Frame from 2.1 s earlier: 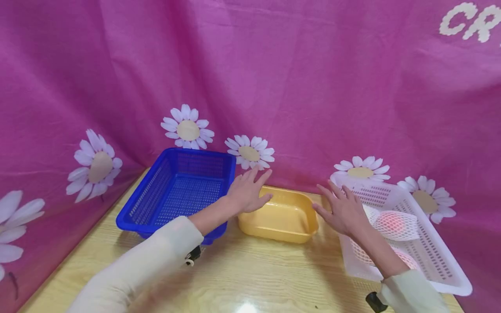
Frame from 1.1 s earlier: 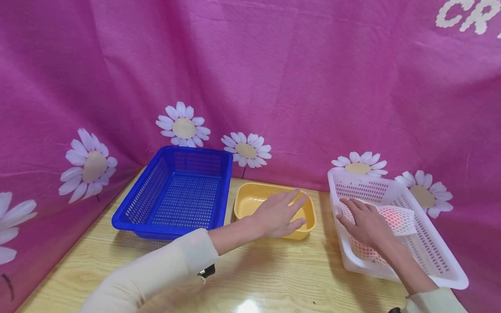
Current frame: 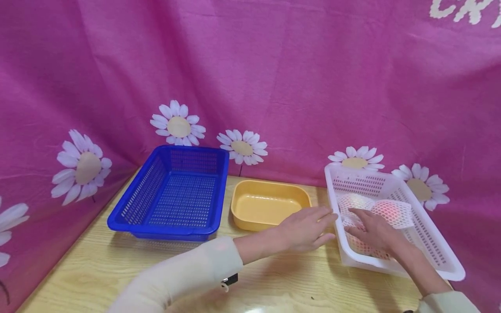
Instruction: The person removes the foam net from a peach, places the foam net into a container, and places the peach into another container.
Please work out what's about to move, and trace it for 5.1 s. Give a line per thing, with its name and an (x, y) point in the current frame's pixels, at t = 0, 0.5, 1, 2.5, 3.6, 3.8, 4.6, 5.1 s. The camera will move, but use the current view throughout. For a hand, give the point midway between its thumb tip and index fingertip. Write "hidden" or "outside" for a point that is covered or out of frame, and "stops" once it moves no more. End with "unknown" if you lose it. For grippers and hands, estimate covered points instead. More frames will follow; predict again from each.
pink peach: (363, 243) (359, 237) (358, 236) (359, 227) (359, 212) (355, 211) (345, 208) (332, 213)
white foam net: (362, 244) (356, 235) (355, 235) (356, 225) (355, 210) (351, 209) (341, 207) (328, 211)
left hand: (335, 222) (349, 233) (354, 240) (355, 241) (354, 241) (353, 239) (333, 226) (311, 220)
right hand: (345, 216) (346, 227) (345, 229) (352, 227) (350, 210) (348, 209) (336, 206) (325, 210)

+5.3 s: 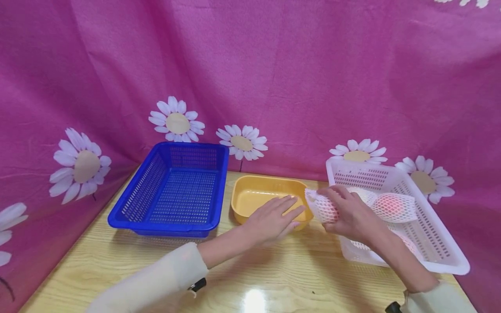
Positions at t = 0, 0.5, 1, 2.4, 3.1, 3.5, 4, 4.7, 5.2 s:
pink peach: (326, 210) (310, 214) (300, 224) (281, 248) (278, 249) (279, 248) (282, 247) stops
white foam net: (323, 208) (306, 212) (297, 222) (278, 247) (275, 248) (276, 247) (280, 247) stops
left hand: (303, 213) (288, 213) (280, 218) (268, 240) (262, 242) (260, 240) (254, 239) (242, 244) (236, 246)
right hand: (321, 206) (305, 210) (295, 220) (279, 243) (274, 244) (276, 244) (283, 243) (297, 244) (307, 251)

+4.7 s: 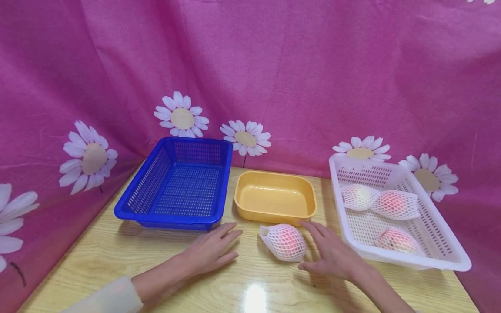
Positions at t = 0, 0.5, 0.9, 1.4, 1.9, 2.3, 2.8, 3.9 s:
pink peach: (287, 243) (287, 243) (287, 243) (287, 243) (287, 243) (285, 242) (281, 241) (288, 208)
white foam net: (284, 243) (284, 243) (284, 243) (284, 243) (284, 243) (282, 242) (279, 241) (286, 208)
left hand: (244, 238) (238, 240) (236, 242) (241, 240) (253, 238) (264, 238) (266, 235) (272, 198)
right hand: (299, 239) (308, 246) (312, 247) (303, 243) (293, 238) (286, 236) (281, 238) (291, 206)

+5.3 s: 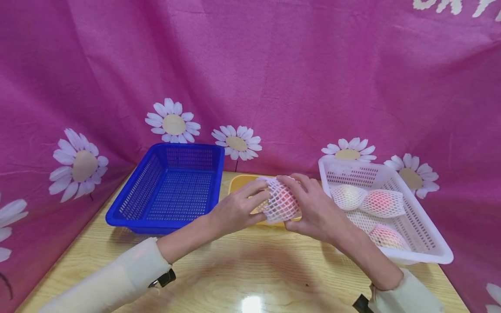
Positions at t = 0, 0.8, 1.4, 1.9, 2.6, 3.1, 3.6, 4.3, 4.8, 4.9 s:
pink peach: (279, 201) (275, 202) (268, 199) (260, 195) (253, 193) (246, 192) (242, 191) (228, 186) (215, 183) (210, 182)
white foam net: (279, 200) (279, 201) (271, 199) (268, 194) (274, 190) (271, 190) (273, 199) (267, 206) stops
left hand: (272, 203) (275, 204) (267, 203) (265, 197) (259, 196) (252, 195) (248, 193) (235, 189) (221, 184) (218, 183)
right hand: (284, 199) (283, 199) (277, 195) (279, 191) (282, 185) (283, 187) (284, 194) (273, 207) stops

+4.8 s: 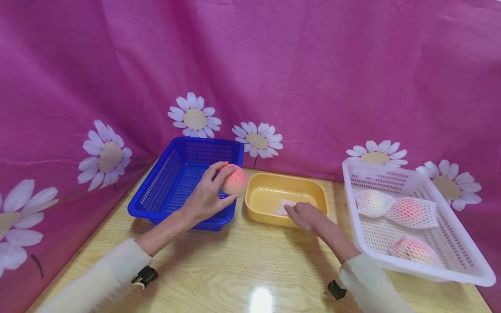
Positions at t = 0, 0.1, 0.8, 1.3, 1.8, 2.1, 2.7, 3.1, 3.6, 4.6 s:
pink peach: (234, 181) (229, 180) (217, 178) (212, 180) (210, 182) (210, 184) (208, 189) (207, 192) (206, 194) (203, 199)
white foam net: (287, 208) (286, 207) (293, 206) (299, 205) stops
left hand: (240, 182) (237, 181) (226, 180) (221, 181) (219, 182) (219, 184) (217, 188) (215, 191) (215, 193) (212, 197)
right hand: (292, 211) (291, 211) (273, 193) (257, 198) (243, 200) (235, 203) (224, 209) stops

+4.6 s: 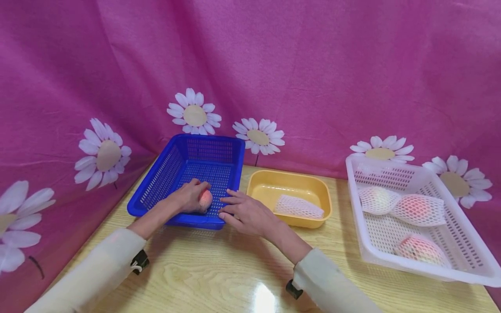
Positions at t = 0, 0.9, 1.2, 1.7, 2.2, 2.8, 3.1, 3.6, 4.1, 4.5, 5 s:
left hand: (213, 196) (216, 190) (217, 185) (228, 176) (246, 176) (268, 183) (278, 186) (292, 195) (310, 204) (327, 213) (343, 219)
right hand: (224, 211) (224, 210) (229, 205) (245, 195) (265, 193) (287, 189) (299, 190) (314, 189) (330, 192) (341, 196) (353, 201)

